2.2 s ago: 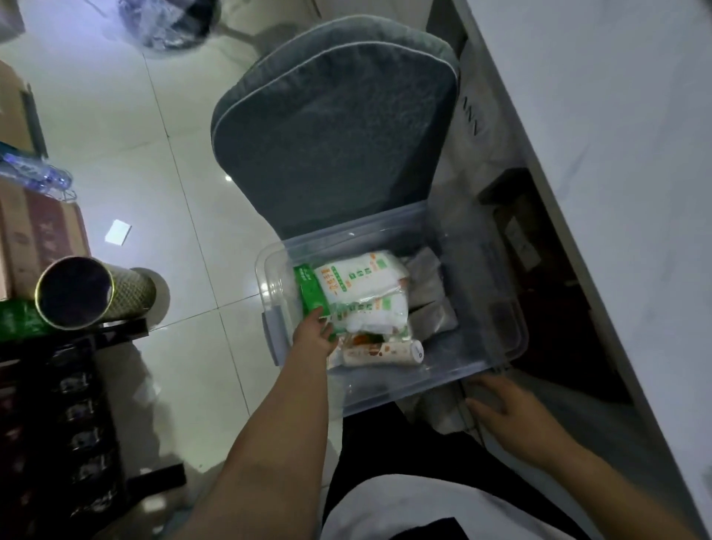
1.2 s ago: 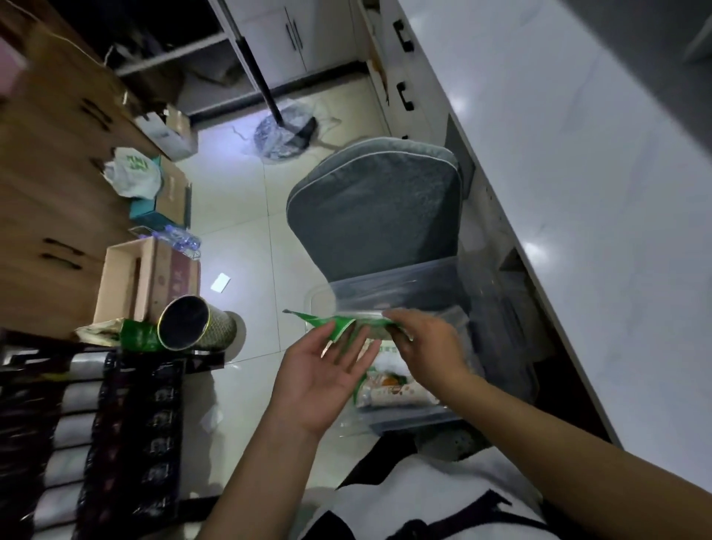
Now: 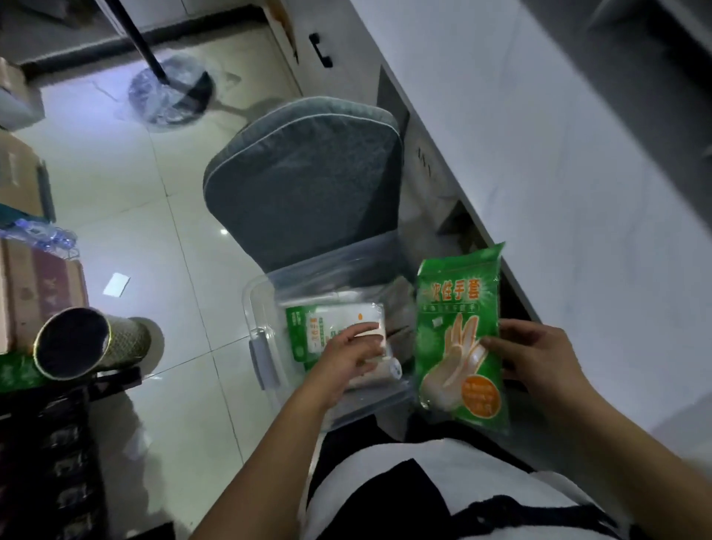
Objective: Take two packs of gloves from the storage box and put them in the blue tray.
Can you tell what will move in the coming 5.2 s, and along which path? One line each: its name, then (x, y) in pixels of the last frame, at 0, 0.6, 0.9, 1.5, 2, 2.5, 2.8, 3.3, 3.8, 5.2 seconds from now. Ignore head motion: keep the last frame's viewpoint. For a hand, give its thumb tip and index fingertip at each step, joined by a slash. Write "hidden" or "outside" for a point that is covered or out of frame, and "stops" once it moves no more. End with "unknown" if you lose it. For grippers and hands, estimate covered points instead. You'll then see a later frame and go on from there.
green pack of disposable gloves: (461, 337) (464, 352) (474, 355) (538, 344) outside outside (693, 258) (550, 258) (563, 263) outside
green pack of disposable gloves: (334, 327) (330, 318) (335, 315) (350, 337) (520, 227) (551, 258) (524, 258) (536, 264) (551, 269) hidden
left hand: (380, 346)/(380, 331) (358, 320)/(369, 299) (387, 329)/(397, 326) (367, 309)/(376, 313) (453, 210)/(457, 189) (547, 336)/(535, 321) (505, 273)/(504, 273) (521, 279)/(508, 262) (527, 287)/(510, 259) outside
right hand: (481, 342)/(478, 329) (493, 390)/(487, 370) (505, 395)/(498, 375) (556, 387)/(551, 367) outside outside outside (577, 258)/(572, 246) (598, 276)/(605, 263) outside

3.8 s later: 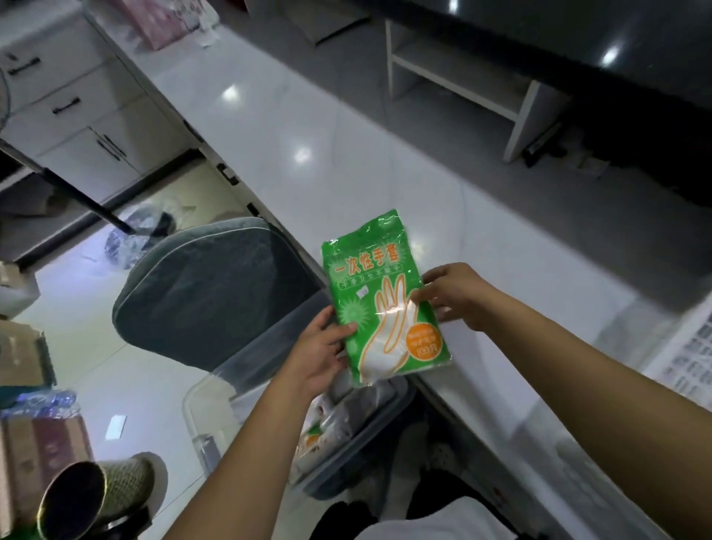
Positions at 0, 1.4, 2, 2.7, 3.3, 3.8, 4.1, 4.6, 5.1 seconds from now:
left hand: (360, 329)/(354, 306) outside unknown

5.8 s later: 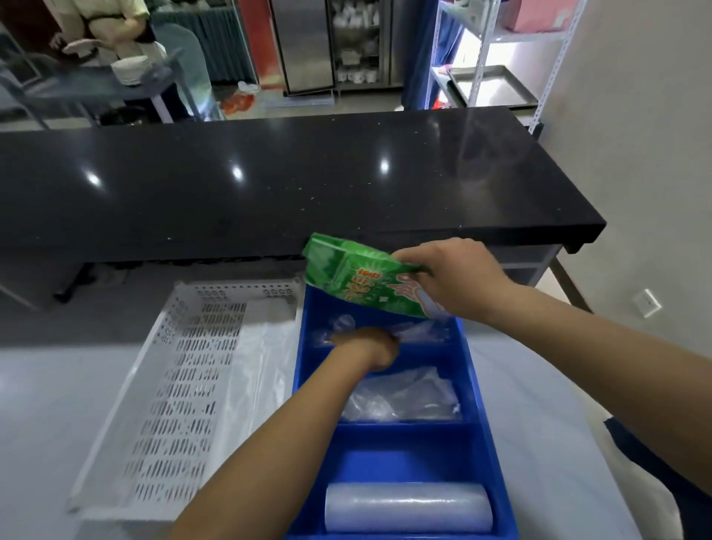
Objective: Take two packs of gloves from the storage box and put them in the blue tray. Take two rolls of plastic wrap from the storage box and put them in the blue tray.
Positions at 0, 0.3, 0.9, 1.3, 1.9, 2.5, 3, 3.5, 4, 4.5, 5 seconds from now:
green pack of disposable gloves: (373, 278) (355, 312) (377, 294) stops
green pack of disposable gloves: (365, 285) (347, 317) hidden hidden hidden hidden hidden hidden hidden hidden hidden
left hand: (386, 339)/(384, 339) (401, 351)/(385, 342) (367, 322)/(355, 291) (361, 325)/(354, 290) outside/(279, 490) outside outside outside outside outside outside
right hand: (407, 271)/(383, 257) (374, 297)/(357, 285) (391, 325)/(396, 291) (389, 327)/(394, 291) (361, 518)/(361, 449) outside outside outside outside outside outside

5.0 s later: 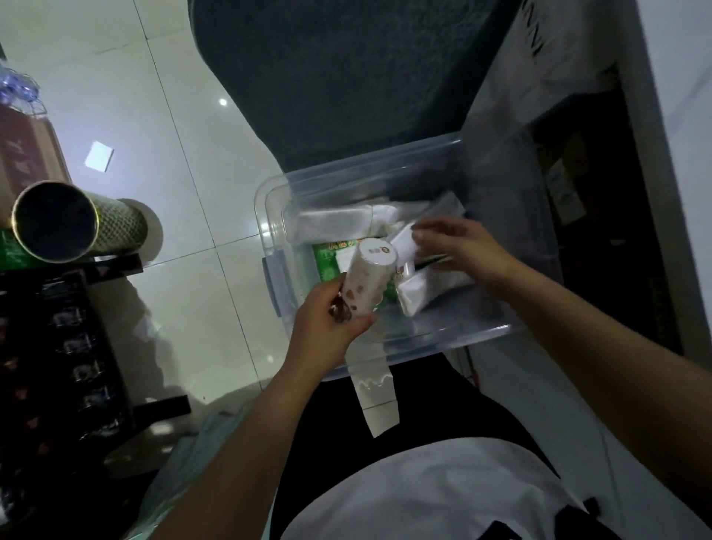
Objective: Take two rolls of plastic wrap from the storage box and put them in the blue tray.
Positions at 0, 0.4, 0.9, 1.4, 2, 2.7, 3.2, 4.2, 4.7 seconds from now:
white printed roll of plastic wrap: (365, 281) (349, 298) (338, 293) (351, 303) outside outside outside outside outside
white printed roll of plastic wrap: hidden (397, 267) (405, 245) (514, 359) outside hidden outside hidden hidden
banded pack of white plastic bags: (428, 223) (432, 224) (443, 228) stops
left hand: (376, 315)/(363, 277) (366, 323)/(338, 291) (364, 321)/(334, 286) (375, 332)/(348, 279) outside outside outside outside outside
right hand: (412, 243)/(413, 236) (381, 230)/(410, 211) (395, 256)/(405, 231) (521, 331)/(555, 286) outside unknown

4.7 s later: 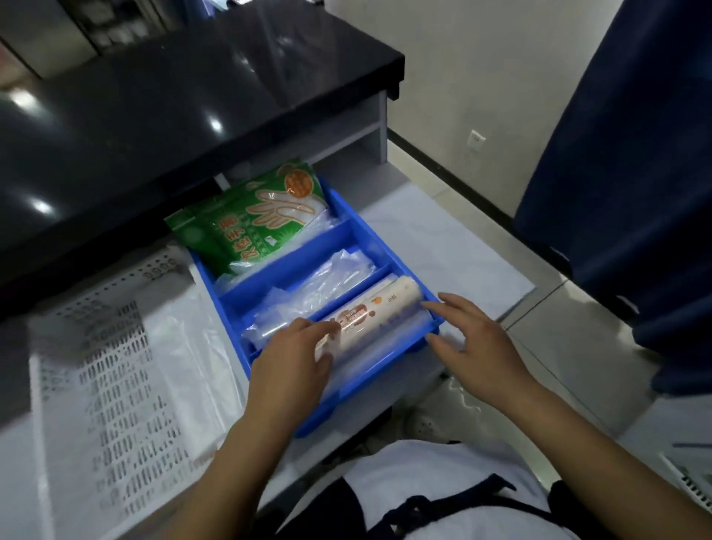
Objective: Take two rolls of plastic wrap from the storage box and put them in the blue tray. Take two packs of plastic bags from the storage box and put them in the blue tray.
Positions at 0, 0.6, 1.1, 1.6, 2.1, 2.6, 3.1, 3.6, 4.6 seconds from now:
left hand: (328, 348)/(339, 319) (350, 357)/(331, 308) outside outside outside outside outside outside outside
right hand: (428, 336)/(423, 302) (423, 324)/(405, 286) outside/(320, 490) outside outside outside outside outside outside

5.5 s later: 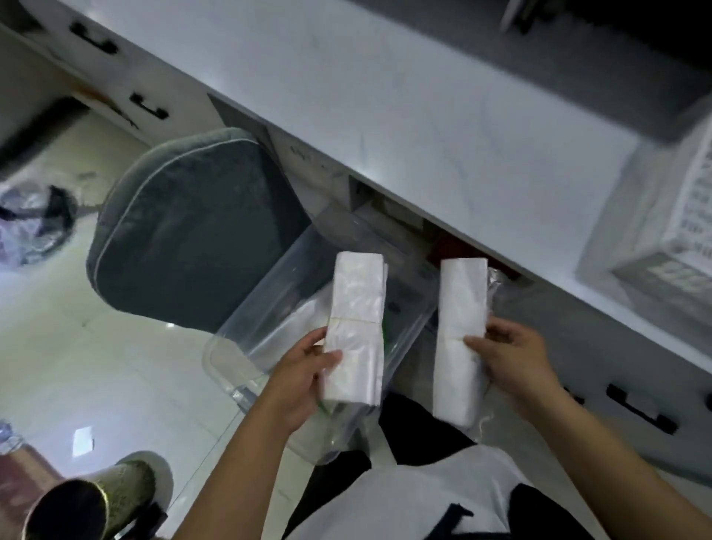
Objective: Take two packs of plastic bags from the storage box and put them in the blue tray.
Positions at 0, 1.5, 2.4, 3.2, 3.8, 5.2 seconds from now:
banded pack of white plastic bags: (462, 340) (507, 193) (590, 223) outside outside outside
banded pack of white plastic bags: (356, 327) (511, 207) (592, 245) outside outside outside
left hand: (342, 358)/(339, 332) (493, 196)/(471, 178) (587, 234)/(550, 199) outside outside outside
right hand: (464, 339)/(466, 330) (519, 192)/(520, 176) (606, 229)/(583, 203) outside outside outside

